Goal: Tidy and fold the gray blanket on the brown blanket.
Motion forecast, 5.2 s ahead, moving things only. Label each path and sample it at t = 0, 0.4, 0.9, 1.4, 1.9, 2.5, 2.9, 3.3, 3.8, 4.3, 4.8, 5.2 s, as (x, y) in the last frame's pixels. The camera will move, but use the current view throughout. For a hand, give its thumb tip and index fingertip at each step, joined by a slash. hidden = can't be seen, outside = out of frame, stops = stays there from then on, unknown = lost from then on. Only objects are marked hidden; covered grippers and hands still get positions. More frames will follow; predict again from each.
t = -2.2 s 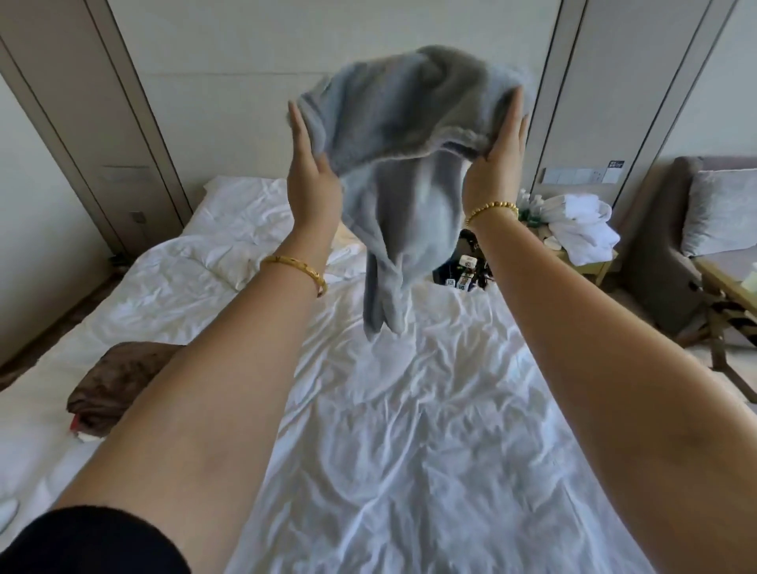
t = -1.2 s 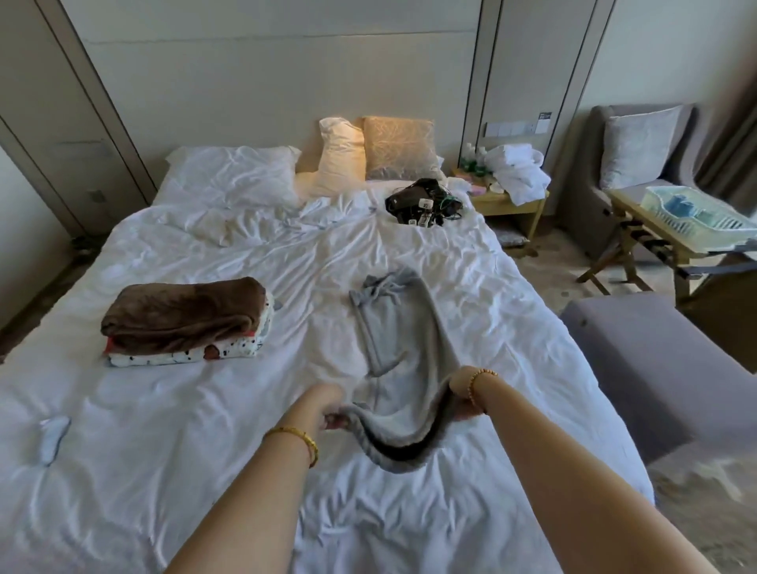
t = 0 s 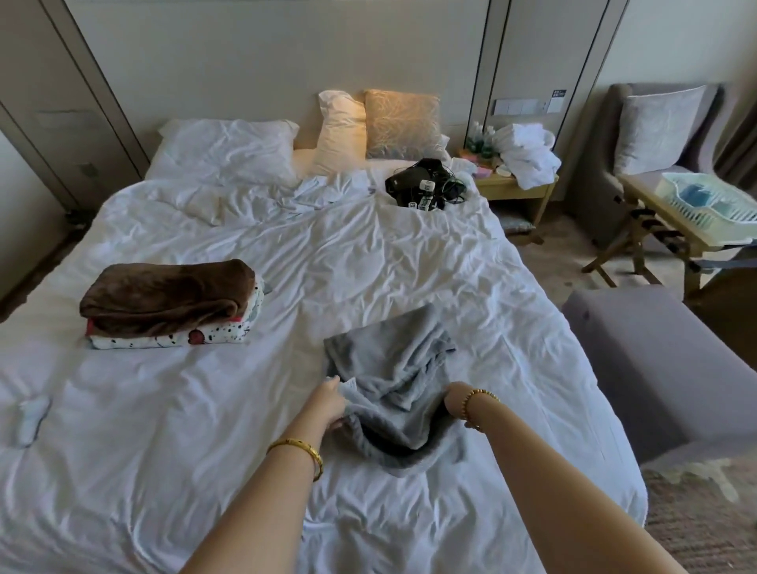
gray fleece blanket: (394, 381) (395, 278) (392, 27) (378, 188) (376, 281) (424, 399) (417, 392) (396, 356) (380, 333) (378, 317) (371, 305) (368, 314)
right hand: (444, 398)/(442, 394) (417, 218)/(419, 202) outside (472, 118)/(470, 107) (500, 318)/(496, 314) (589, 473)/(567, 465) (560, 458)/(553, 463) (481, 367)/(479, 369) (405, 308)/(412, 302) (366, 274)/(362, 256) (347, 264)/(347, 266) (363, 273)/(357, 265)

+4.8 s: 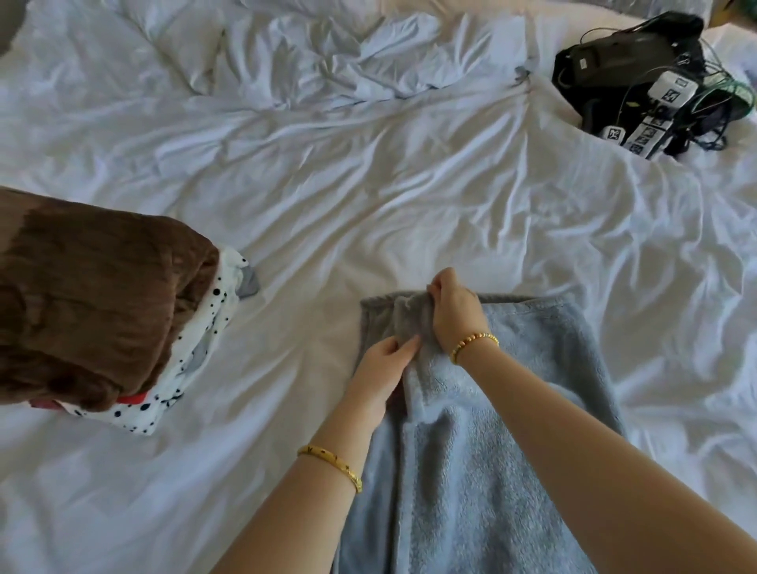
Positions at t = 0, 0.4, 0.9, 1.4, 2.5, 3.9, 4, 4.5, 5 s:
gray fleece blanket: (473, 438) (455, 434) (468, 434) (482, 480) (468, 566) (494, 519) (486, 487) (459, 431) (494, 490)
left hand: (418, 334)/(427, 346) (381, 318)/(377, 332) (363, 302)/(356, 305) (388, 380)/(383, 387) (392, 461)/(348, 448) (405, 368)/(405, 350) (393, 333)/(401, 324) (400, 305)/(403, 282) (410, 325)/(403, 312)
right hand: (437, 286)/(435, 290) (467, 307)/(456, 279) (533, 306)/(541, 291) (391, 475)/(407, 473) outside (600, 399)/(591, 376) (590, 364)/(578, 343) (534, 329)/(524, 277) (594, 374)/(589, 346)

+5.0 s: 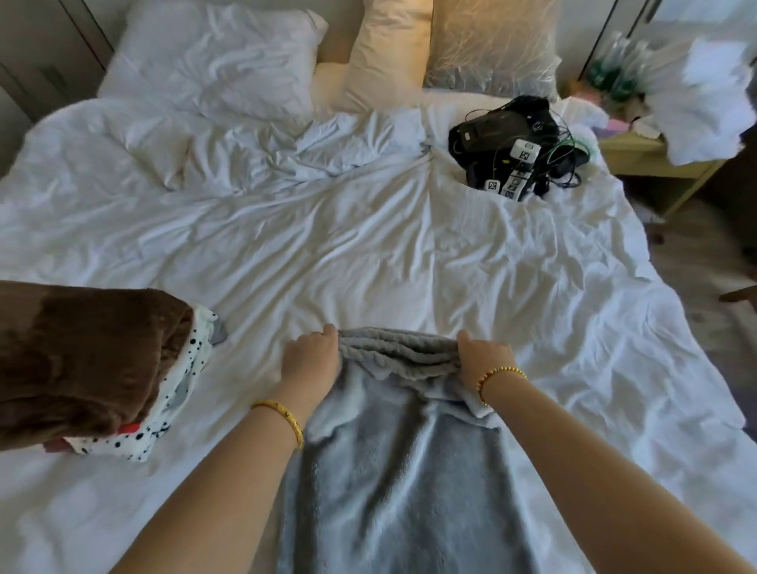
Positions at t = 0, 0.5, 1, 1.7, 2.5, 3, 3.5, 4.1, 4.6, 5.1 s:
gray fleece blanket: (402, 450) (472, 468) outside (512, 547) outside (415, 560) (420, 490) (410, 485) (404, 490) (360, 494)
left hand: (331, 341)/(328, 333) (252, 338)/(260, 293) (118, 543)/(42, 443) outside/(35, 304) outside (302, 495)/(310, 475) (335, 401)/(335, 383) (374, 449)/(359, 412) (474, 498)/(463, 476) (378, 464)/(379, 459)
right hand: (463, 357)/(461, 339) outside/(752, 293) unknown

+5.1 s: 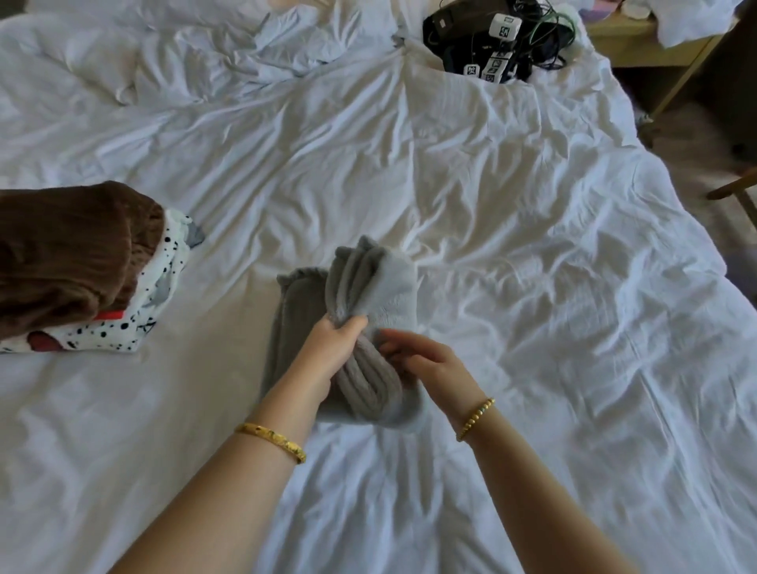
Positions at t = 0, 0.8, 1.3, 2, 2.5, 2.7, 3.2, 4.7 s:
gray fleece blanket: (349, 337) (316, 349) (328, 352) (348, 362) (362, 364) (361, 366) (367, 366) outside
left hand: (365, 314)/(367, 312) (335, 314)/(342, 280) (335, 298)/(307, 279) (300, 326)/(304, 305) (358, 345)/(342, 314) (337, 346)/(296, 314) (327, 353)/(311, 365) outside
right hand: (406, 368)/(374, 335) (339, 399)/(327, 366) (352, 382)/(377, 391) (411, 317)/(415, 281) (369, 337)/(381, 303) (381, 333)/(401, 298) (399, 347)/(415, 353) outside/(43, 188)

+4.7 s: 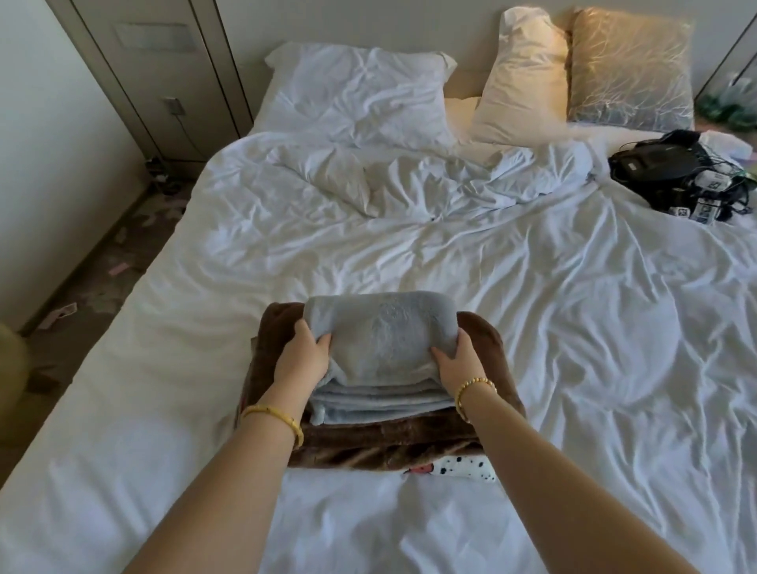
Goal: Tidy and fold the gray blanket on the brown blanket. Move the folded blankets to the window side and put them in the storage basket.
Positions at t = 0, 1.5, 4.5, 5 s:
gray fleece blanket: (380, 353) (379, 367) outside hidden
stack of folded brown and spotted blankets: (381, 408) (381, 408) outside hidden
left hand: (326, 327)/(303, 321) (346, 347)/(319, 323) (588, 473)/(514, 436) outside
right hand: (430, 345)/(450, 324) (406, 348)/(424, 322) outside unknown

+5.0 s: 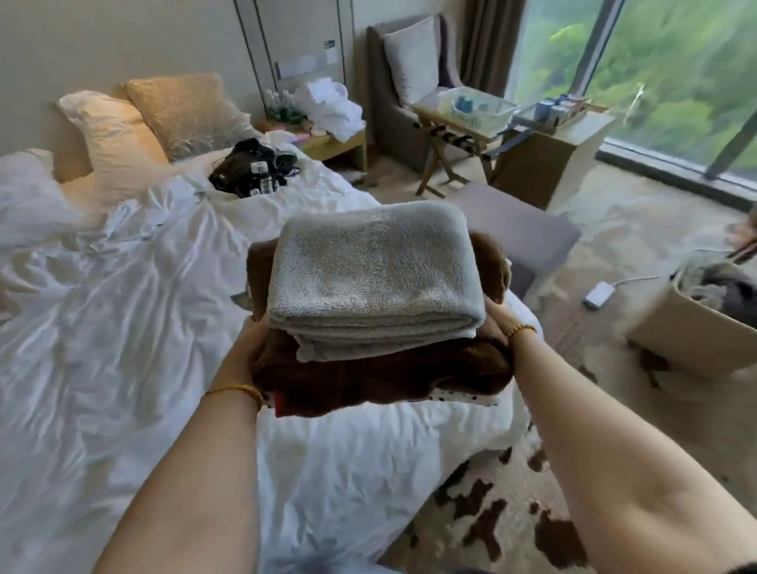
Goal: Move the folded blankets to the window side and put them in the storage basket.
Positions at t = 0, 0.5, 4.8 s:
gray fleece blanket: (375, 276) (602, 247) (664, 28)
stack of folded brown and spotted blankets: (381, 349) (585, 305) (661, 41)
left hand: (282, 309)/(284, 312) (518, 236)/(498, 247) (638, 19)/(621, 32)

